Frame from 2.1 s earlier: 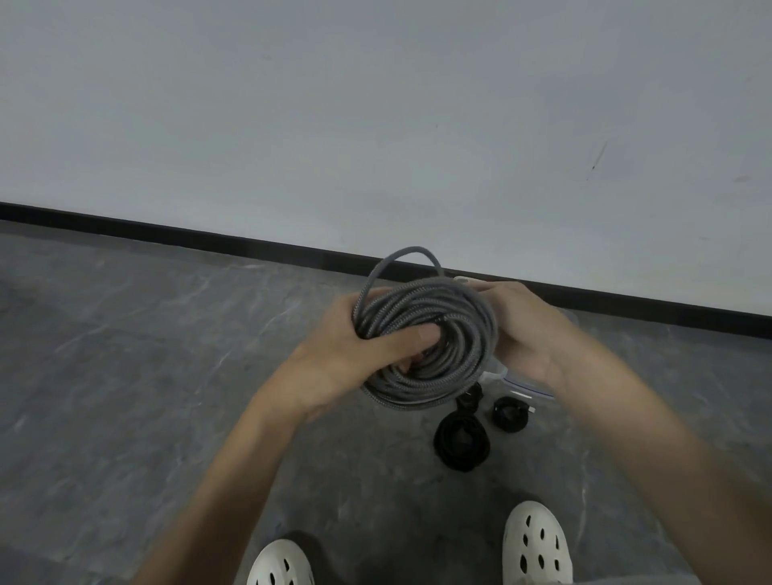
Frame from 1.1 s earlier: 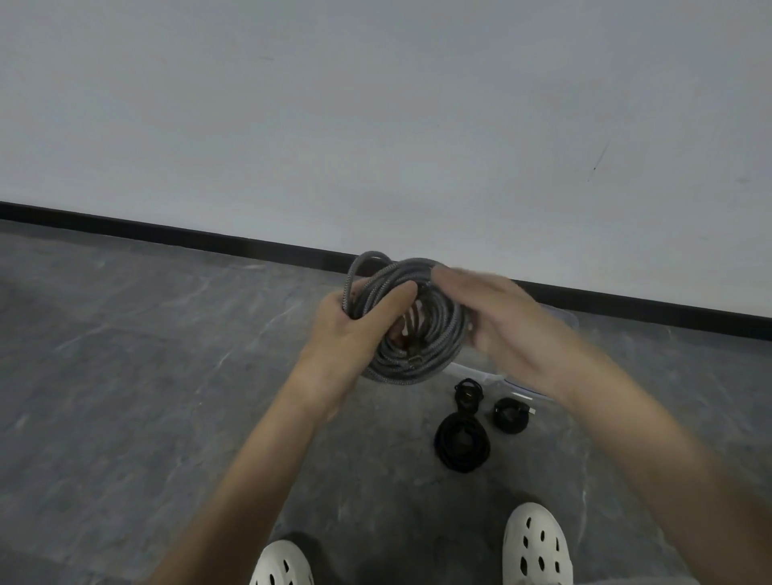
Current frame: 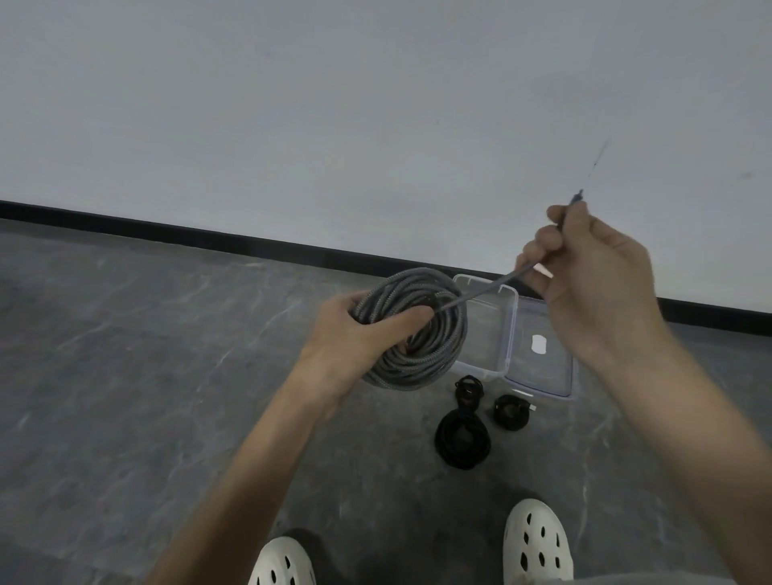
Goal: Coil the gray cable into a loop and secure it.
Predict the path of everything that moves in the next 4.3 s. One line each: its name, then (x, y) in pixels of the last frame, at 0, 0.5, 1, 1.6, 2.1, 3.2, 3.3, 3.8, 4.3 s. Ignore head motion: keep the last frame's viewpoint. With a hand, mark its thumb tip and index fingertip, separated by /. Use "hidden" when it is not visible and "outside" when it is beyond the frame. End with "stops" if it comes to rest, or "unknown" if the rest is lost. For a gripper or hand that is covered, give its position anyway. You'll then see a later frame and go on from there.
gray braided cable coil: (413, 328) (438, 346) (406, 311) (408, 312) (410, 314) (459, 320) (478, 312) (545, 308) (565, 306)
left hand: (437, 313)/(424, 321) (450, 327)/(440, 344) (409, 279)/(410, 297) (418, 285)/(411, 300) (412, 284)/(403, 289) (466, 297)/(448, 293) (483, 290)/(468, 289) (558, 278)/(527, 292) (570, 271)/(535, 282)
right hand: (566, 203)/(541, 217) (449, 286)/(446, 296) (454, 245)/(395, 288) (416, 320)/(398, 308) (409, 335)/(390, 303) (458, 324)/(434, 304) (478, 317)/(454, 299) (558, 364)/(527, 288) (573, 342)/(554, 300)

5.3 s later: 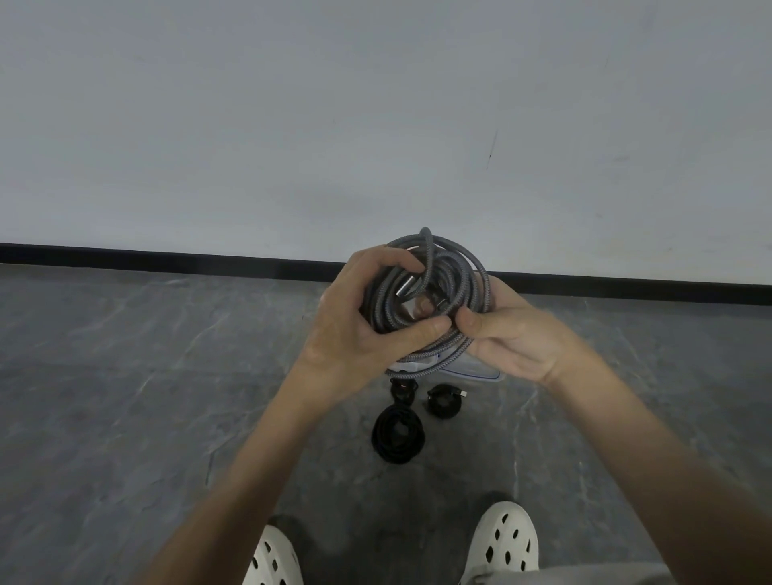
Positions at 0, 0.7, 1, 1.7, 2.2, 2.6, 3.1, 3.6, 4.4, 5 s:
gray braided cable coil: (426, 303) (431, 301) (433, 297) (417, 299) (425, 305) (423, 313) (434, 318) (441, 308) (500, 307) (425, 313)
left hand: (444, 320)/(418, 267) (440, 305)/(421, 262) (438, 298)/(421, 255) (421, 294)/(399, 260) (440, 314)/(412, 248) (438, 320)/(405, 254) (442, 312)/(408, 266) (421, 318)/(418, 308) (436, 323)/(448, 269) (409, 319)/(394, 306)
right hand: (451, 312)/(408, 293) (443, 312)/(418, 293) (439, 316)/(418, 287) (430, 313)/(402, 289) (441, 263)/(402, 271) (432, 278)/(409, 281) (455, 260)/(415, 284) (464, 267)/(434, 267) (499, 284)/(466, 287) (431, 303)/(429, 303)

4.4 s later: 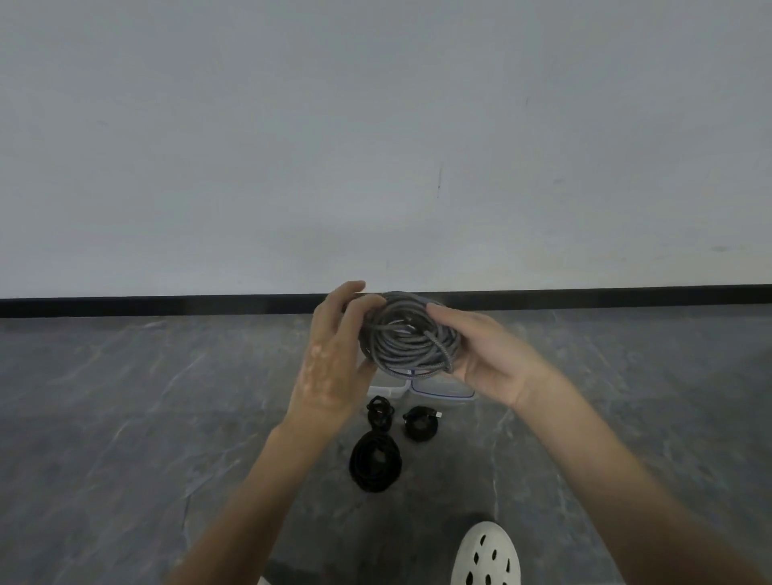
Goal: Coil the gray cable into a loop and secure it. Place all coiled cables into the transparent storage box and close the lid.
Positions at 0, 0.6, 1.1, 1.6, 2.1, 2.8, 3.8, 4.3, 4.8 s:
gray braided cable coil: (410, 334) (388, 344) (374, 356) (376, 377) (367, 394) (367, 426) stops
large black cable coil: (375, 462) (375, 462) (375, 462) (375, 462) (375, 462) (375, 462) (371, 390) (360, 355) (356, 382)
transparent storage box with blue latches: (388, 379) (388, 379) (388, 379) (388, 379) (388, 379) (388, 379) (388, 379) (362, 363) (361, 389)
left hand: (377, 350)/(380, 300) (372, 346)/(359, 334) (360, 354)/(348, 347) (357, 382)/(352, 378) (351, 403)/(348, 397) (363, 411)/(366, 408) (358, 382)/(357, 364) (345, 391)/(329, 356) (337, 418)/(326, 379)
right hand: (425, 311)/(402, 314) (392, 329)/(392, 328) (373, 350)/(383, 345) (372, 373)/(376, 371) (366, 387)/(374, 387) (379, 420)/(385, 419) (379, 389)/(388, 387) (368, 352)/(377, 350) (363, 381)/(369, 378)

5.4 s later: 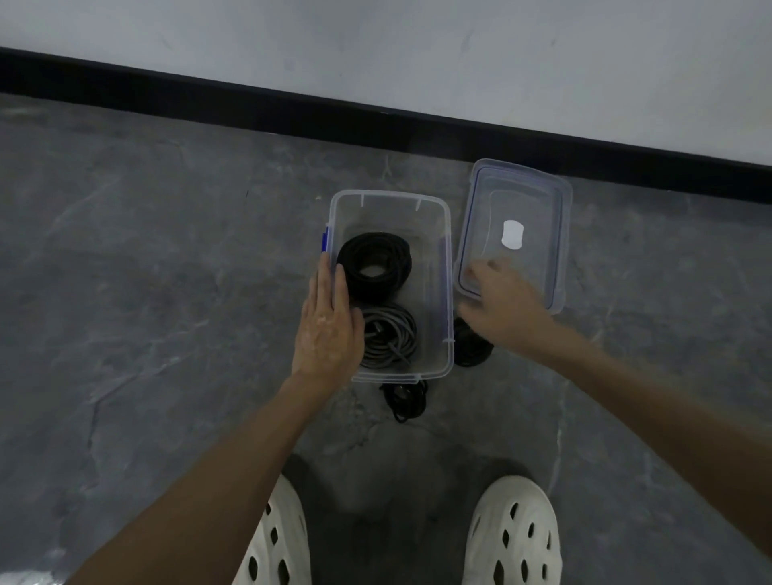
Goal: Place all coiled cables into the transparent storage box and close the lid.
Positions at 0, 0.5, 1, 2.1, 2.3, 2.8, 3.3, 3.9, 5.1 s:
small black cable coil with silver plug: (472, 344) (465, 338) (487, 247) (365, 229) stops
small black cable coil: (405, 399) (405, 399) (405, 399) (405, 399) (405, 399) (403, 398) (403, 441) (392, 289) (385, 306)
right hand: (460, 301)/(470, 282) (446, 365)/(455, 315) (466, 277)/(479, 234) (373, 310)/(385, 296) (413, 445)/(428, 418) (395, 392)/(411, 368) (408, 450)/(404, 422) (391, 298)/(394, 273) (470, 262)/(473, 260)

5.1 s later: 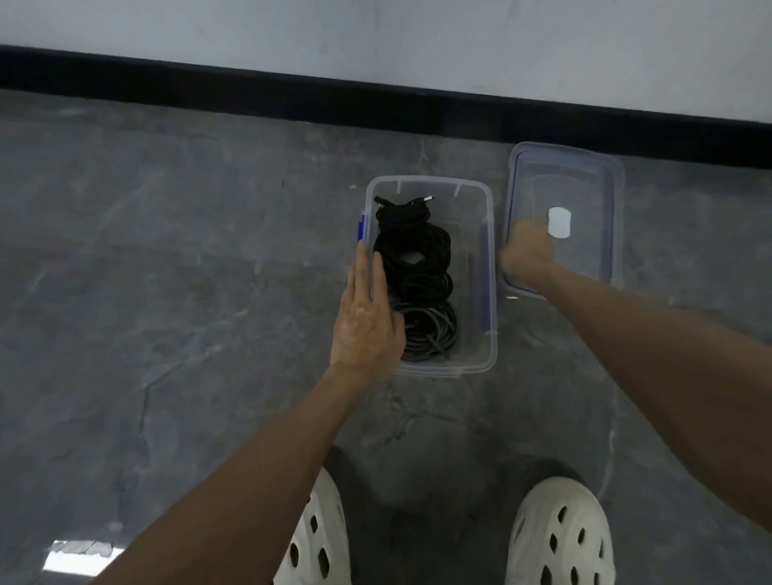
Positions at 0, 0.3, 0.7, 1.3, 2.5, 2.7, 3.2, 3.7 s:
transparent lid with blue rim: (561, 223) (586, 188) (489, 160) (428, 261) (427, 276) stops
left hand: (390, 309)/(372, 256) (389, 300)/(369, 250) (399, 227)/(387, 222) (388, 315)/(351, 293) (386, 269)/(357, 235) (374, 262)/(360, 239) (377, 263)/(345, 235) (371, 263)/(361, 258)
right hand: (513, 251)/(516, 248) (575, 221)/(592, 215) (586, 247)/(577, 212) (467, 320)/(478, 299) (460, 255)/(499, 223) (489, 251)/(496, 229) (487, 250)/(499, 251) (487, 252)/(490, 263)

